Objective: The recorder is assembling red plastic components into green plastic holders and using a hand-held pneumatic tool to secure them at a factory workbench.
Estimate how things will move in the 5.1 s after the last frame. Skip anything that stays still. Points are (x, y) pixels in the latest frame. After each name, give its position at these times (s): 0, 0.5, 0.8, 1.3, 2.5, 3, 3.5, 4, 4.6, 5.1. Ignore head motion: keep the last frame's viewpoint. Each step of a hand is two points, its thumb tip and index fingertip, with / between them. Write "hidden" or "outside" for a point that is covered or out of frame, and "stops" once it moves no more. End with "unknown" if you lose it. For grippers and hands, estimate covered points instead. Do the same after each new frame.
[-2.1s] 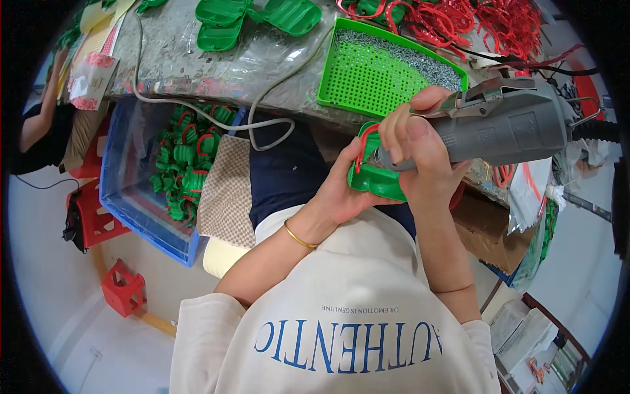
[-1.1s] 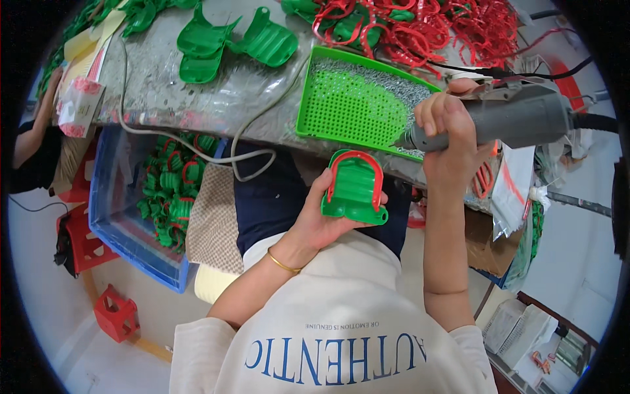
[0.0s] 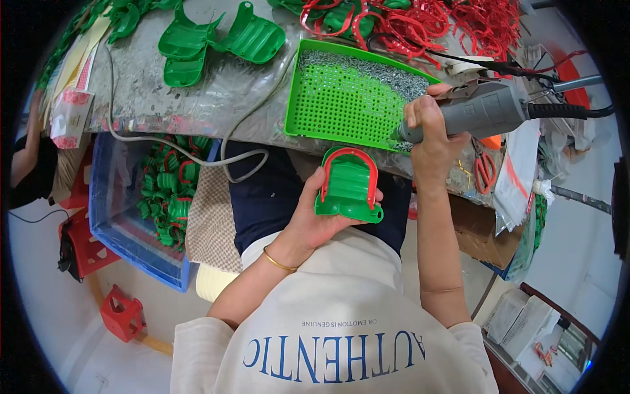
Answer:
grey powered screwdriver: (468, 114) (455, 177) (286, 322) (284, 291) (168, 347) hidden hidden hidden hidden (537, 9)
green holder with red trim: (348, 186) (351, 187) (351, 193) (347, 195) (318, 194) hidden hidden hidden hidden hidden
left hand: (319, 163)/(367, 169) (318, 161)/(369, 167) (321, 165)/(364, 162) (322, 164)/(363, 160) (294, 179)/(325, 169) (195, 207)/(189, 192) (413, 134)/(421, 121) (428, 128)/(428, 124) (297, 25)/(304, 3) (250, 25)/(257, 24)
right hand: (423, 97)/(428, 88) (435, 110)/(437, 86) (379, 147)/(380, 118) (358, 158)/(364, 130) (434, 173)/(427, 130) (545, 112)/(531, 67) (531, 67)/(515, 26) (521, 52)/(513, 24) (533, 54)/(514, 29) (511, 39)/(483, 19)

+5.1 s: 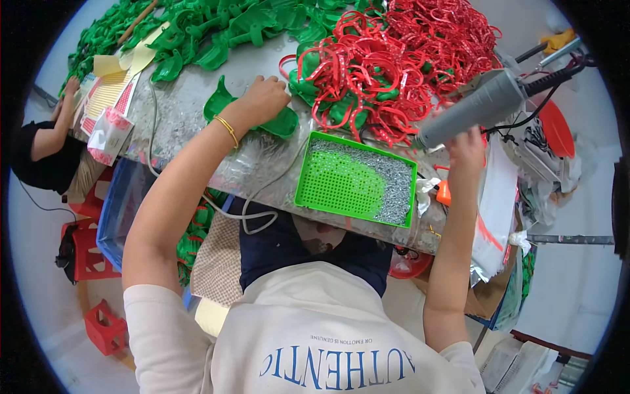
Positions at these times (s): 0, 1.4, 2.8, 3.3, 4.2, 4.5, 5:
green plastic holder: (279, 119) (335, 229) (354, 199) (351, 197) (355, 202) (354, 203) (360, 241)
red U-shaped toothed strip: hidden hidden (353, 174) (357, 170) (357, 176) (356, 178) (367, 215)
left hand: (274, 105)/(279, 104) (315, 208)/(353, 211) (339, 196)/(343, 174) (340, 208)/(333, 168) (360, 222)/(342, 172) (354, 217)/(342, 174) (340, 239)/(364, 211)
right hand: (468, 124)/(451, 107) (432, 98)/(431, 95) (379, 194)/(379, 185) (377, 190)/(376, 188) (375, 195)/(377, 193) (373, 199)/(376, 195) (475, 161)/(479, 145)

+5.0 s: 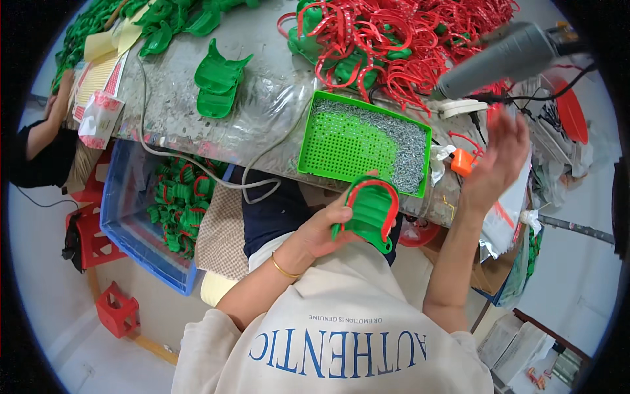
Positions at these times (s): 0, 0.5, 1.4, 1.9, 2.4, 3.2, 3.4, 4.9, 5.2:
grey powered screwdriver: (494, 63) (447, 49) (447, 152) (445, 153) (459, 178) (460, 192) (482, 177) (460, 219) (457, 223)
green plastic holder: (369, 212) (381, 235) (361, 220) (359, 219) (360, 218) (363, 223) (361, 226) (353, 216) (353, 216)
red U-shaped toothed strip: (377, 183) (392, 211) (367, 191) (366, 190) (365, 188) (368, 193) (367, 197) (358, 187) (357, 187)
left hand: (348, 210)/(373, 177) (368, 232)/(388, 203) (346, 205)/(378, 204) (343, 207)/(376, 209) (343, 207)/(371, 204) (346, 214)/(368, 200) (344, 214)/(375, 212) (334, 201)/(369, 201) (332, 200)/(367, 199)
right hand: (498, 132)/(502, 115) (436, 62)/(418, 25) (410, 140)/(416, 131) (409, 140)/(417, 132) (416, 160)/(420, 147) (416, 172)/(418, 158) (440, 158)/(444, 140) (418, 207)/(422, 190) (412, 209)/(417, 193)

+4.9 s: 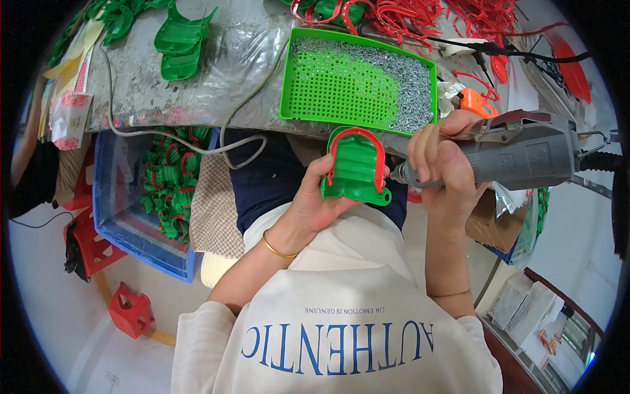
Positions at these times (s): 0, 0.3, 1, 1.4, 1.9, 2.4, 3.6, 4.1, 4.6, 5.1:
grey powered screwdriver: (497, 158) (494, 165) (474, 185) (534, 157) (469, 92) (463, 93) (422, 139) (407, 138) (538, 62) (536, 21)
green plastic holder: (355, 167) (355, 168) (354, 171) (359, 179) (354, 171) hidden hidden (350, 179) (225, 201) hidden
red U-shaped toothed strip: (357, 132) (357, 132) (355, 134) (364, 146) (358, 136) hidden hidden (344, 140) (224, 175) hidden
left hand: (329, 150)/(373, 149) (328, 149)/(371, 147) (324, 152)/(369, 151) (339, 163)/(375, 164) (326, 151)/(374, 156) unknown
right hand: (442, 142)/(443, 121) (435, 145)/(436, 126) (431, 166)/(436, 148) (471, 147)/(473, 116) (417, 79)/(423, 71) (415, 81)/(421, 74) (357, 130)/(365, 108) (350, 145)/(358, 118) (528, 51)/(515, 20) (518, 27)/(502, 3)

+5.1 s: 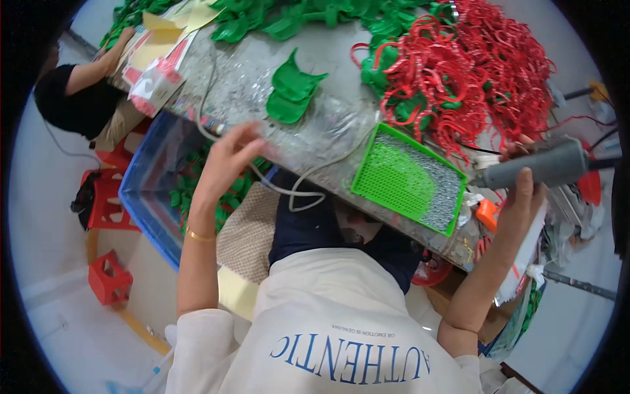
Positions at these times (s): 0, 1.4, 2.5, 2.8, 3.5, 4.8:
grey powered screwdriver: (537, 165) (528, 129) stops
green plastic holder: (294, 80) (263, 81) (356, 191) (367, 187) (381, 210) (383, 203)
red U-shaped toothed strip: hidden hidden (401, 158) (382, 160) (379, 180) (392, 178)
left hand: (262, 148)/(256, 130) (240, 69)/(238, 63) (320, 185)/(341, 154) (344, 173)/(358, 154) (360, 189)/(375, 167) (377, 218)/(372, 168)
right hand: (524, 167)/(523, 142) (504, 181)/(495, 170) (398, 182)/(404, 171) (380, 203)/(387, 187) (405, 194)/(410, 182) (402, 194)/(402, 192)

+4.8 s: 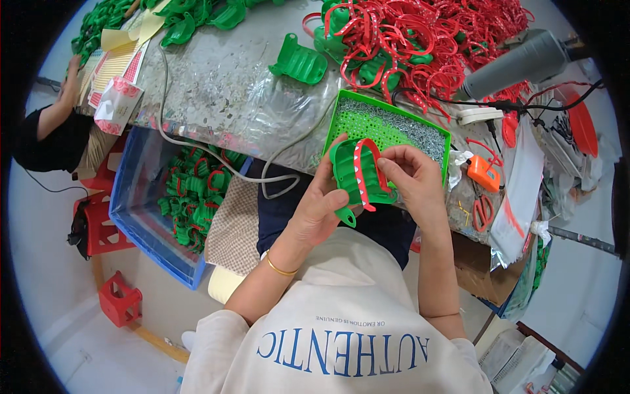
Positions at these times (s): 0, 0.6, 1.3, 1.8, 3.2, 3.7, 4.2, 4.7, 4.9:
grey powered screwdriver: (514, 67) (514, 67) (514, 67) (514, 67) (461, 140) (457, 138) (476, 154) (466, 174) hidden
green plastic holder: (358, 175) (359, 177) (356, 180) (349, 197) (366, 216) stops
red U-shaped toothed strip: (365, 146) (361, 148) (358, 152) (350, 162) (373, 188) stops
left hand: (349, 193)/(342, 138) (358, 200)/(346, 141) (357, 197)/(346, 145) (324, 191)/(367, 177) (347, 205)/(385, 208) unknown
right hand: (381, 162)/(381, 160) (380, 163)/(382, 161) (377, 167)/(379, 165) (394, 181)/(402, 168) (425, 124)/(433, 119) (422, 125)/(432, 120) (441, 132)/(448, 123) (419, 156)/(425, 141) unknown

